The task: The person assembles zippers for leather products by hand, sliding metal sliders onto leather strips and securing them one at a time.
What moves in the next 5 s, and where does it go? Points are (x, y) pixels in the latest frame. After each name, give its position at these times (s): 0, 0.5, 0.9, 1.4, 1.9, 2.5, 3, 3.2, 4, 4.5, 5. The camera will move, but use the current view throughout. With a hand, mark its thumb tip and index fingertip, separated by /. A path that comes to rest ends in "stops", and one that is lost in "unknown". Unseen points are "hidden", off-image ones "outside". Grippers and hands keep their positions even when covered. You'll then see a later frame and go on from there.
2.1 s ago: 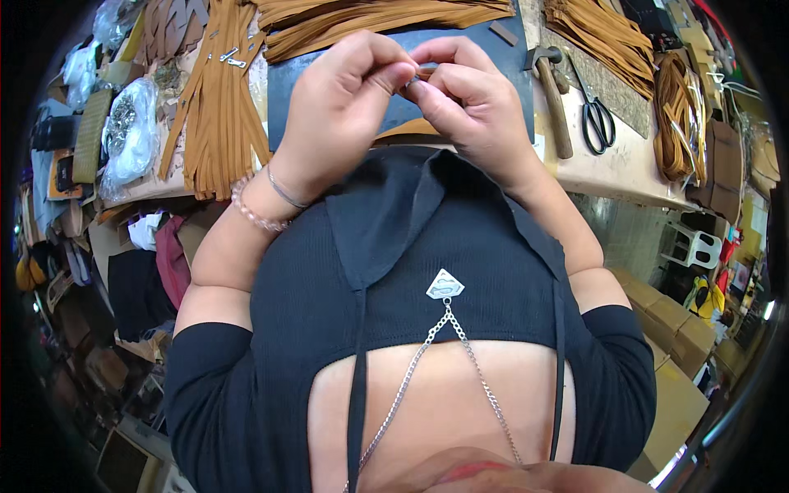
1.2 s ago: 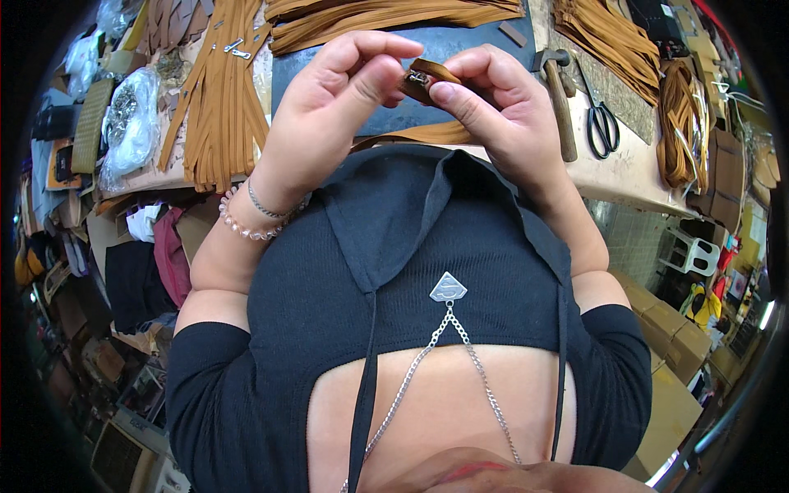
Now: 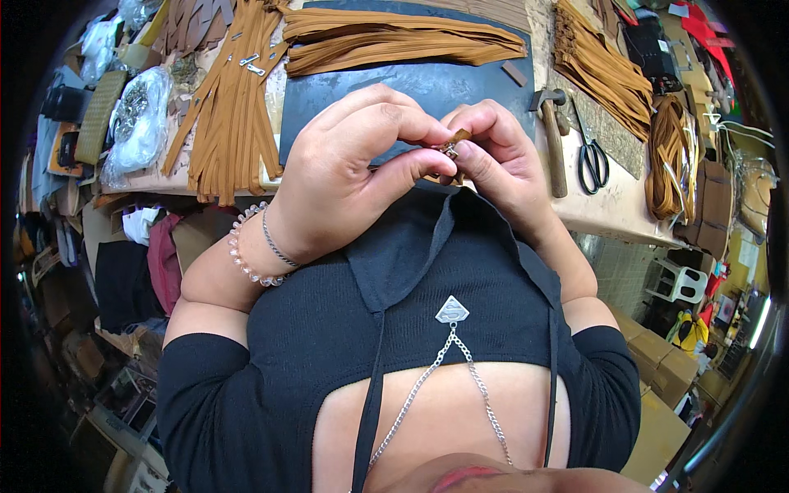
tan zipper tape: (454, 160) (428, 155) (423, 144) (416, 129) (425, 156) (427, 141) (423, 141) (416, 155) (407, 145) (396, 148) (396, 151)
metal zipper slider: (449, 150) hidden hidden hidden (431, 110) (426, 126) (421, 140) (419, 146) (416, 105) (408, 105) (408, 106)
left hand: (436, 168)/(434, 140) (418, 139)/(420, 135) (411, 127)/(416, 124) (391, 95)/(405, 89) (398, 88)/(410, 90) (426, 152)/(399, 154) (415, 151)/(393, 174) (392, 116)/(395, 149) (401, 99)/(406, 99) (397, 89)/(401, 91) (398, 91)/(403, 96)
right hand: (455, 150)/(447, 138) (439, 147)/(446, 128) (416, 150)/(439, 137) (412, 124)/(423, 129) (431, 130)/(442, 146) (428, 165)/(446, 167) (425, 160)/(438, 161) (430, 159)/(445, 161) (418, 121)/(428, 124) (415, 120)/(419, 125) (408, 120)/(418, 130)

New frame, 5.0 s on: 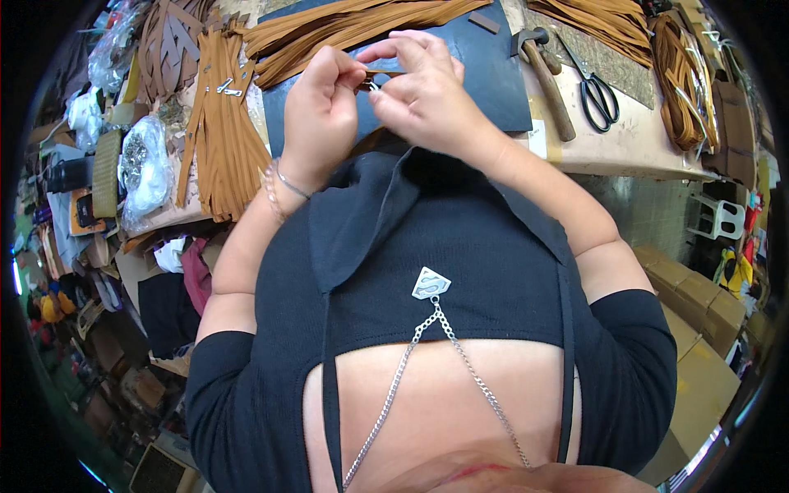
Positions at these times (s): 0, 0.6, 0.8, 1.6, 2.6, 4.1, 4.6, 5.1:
tan zipper tape: (372, 133) (366, 137) (368, 135) (369, 131) (379, 104) (380, 109) (350, 24) (398, 136)
left hand: (355, 76)/(361, 78) (348, 80)/(358, 81) (348, 85)/(354, 83) (350, 78)/(364, 78) (356, 90)/(359, 86) (372, 112)/(376, 111) (249, 42)/(254, 39) (408, 86)/(385, 32)
right hand: (375, 100)/(391, 106) (377, 106)/(391, 112) (376, 107)/(388, 113) (384, 106)/(393, 123) (380, 106)/(392, 115) (382, 132)/(392, 137) (401, 96)/(411, 108) (395, 69)/(389, 14)

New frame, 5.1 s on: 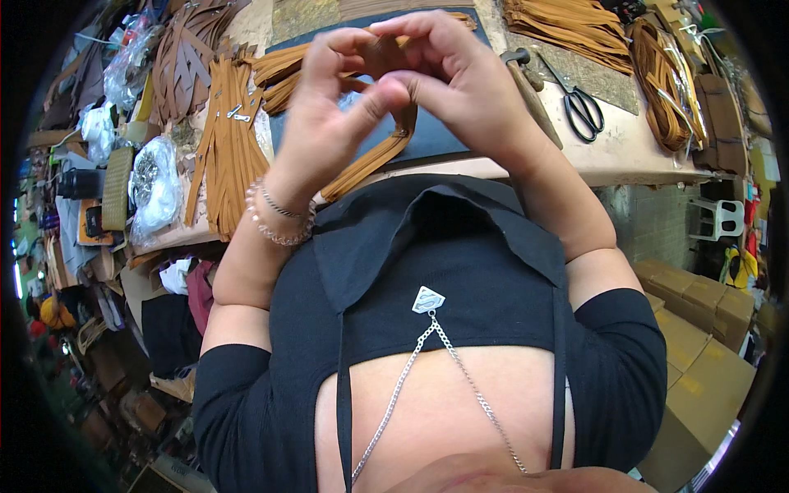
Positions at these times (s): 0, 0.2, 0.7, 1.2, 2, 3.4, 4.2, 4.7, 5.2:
tan zipper tape: (392, 142) (405, 104) (326, 121) (309, 127) (309, 127) (316, 132) (315, 131) (317, 137) (319, 139)
small brown leather tab: (467, 47) (466, 47) (465, 46) (407, 103) (410, 109) (422, 111) (417, 110) (421, 119) (418, 120)
small leather tab with beige backing: hidden hidden hidden (404, 102) (396, 105) (353, 75) stops
left hand: (400, 100)/(380, 56) (395, 138)/(394, 123) (279, 128)/(269, 113) (408, 120)/(405, 113) (407, 115)/(402, 106) (394, 126)/(399, 114) (399, 119)/(400, 106) (404, 131)/(397, 127) (405, 123)/(397, 115)
right hand: (388, 86)/(382, 40) (446, 57)/(447, 31) (466, 69)/(471, 64) (419, 115)/(420, 105) (416, 119)/(419, 113) (423, 107)/(429, 105) (417, 109)/(427, 103) (433, 125)/(431, 118) (420, 120)/(428, 116)

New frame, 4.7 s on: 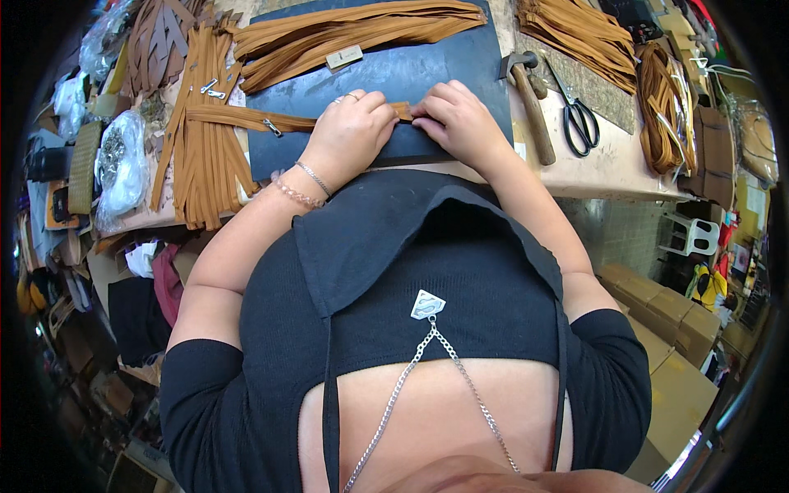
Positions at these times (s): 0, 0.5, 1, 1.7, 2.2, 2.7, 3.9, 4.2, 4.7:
left hand: (393, 125)/(385, 120) (394, 116)/(387, 107) (393, 117)/(392, 106) (381, 123)/(397, 113) (380, 122)/(399, 110) (385, 123)/(392, 115) (382, 128)/(396, 116) stops
right hand: (424, 121)/(423, 114) (411, 114)/(420, 110) (414, 112)/(411, 100) (426, 122)/(420, 110) (421, 108)/(416, 97) (418, 115)/(419, 109) (418, 119)/(421, 112) (422, 119)/(422, 107) (418, 121)/(424, 116)

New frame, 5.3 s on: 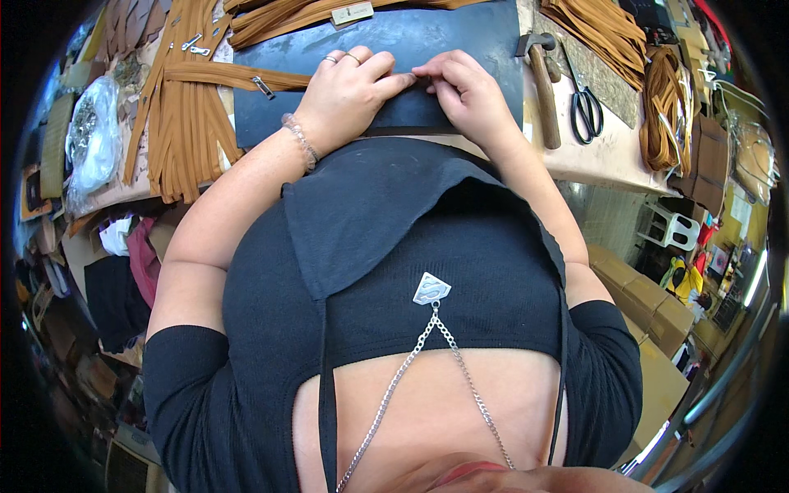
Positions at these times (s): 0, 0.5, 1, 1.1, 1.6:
left hand: (384, 87)/(405, 77) (387, 89)/(401, 80) (388, 90)/(401, 80) (388, 90)/(401, 80) (412, 82)/(404, 75)
right hand: (430, 86)/(420, 69) (424, 84)/(425, 78) (426, 84)/(428, 80) (425, 82)/(428, 79) (430, 87)/(436, 80)

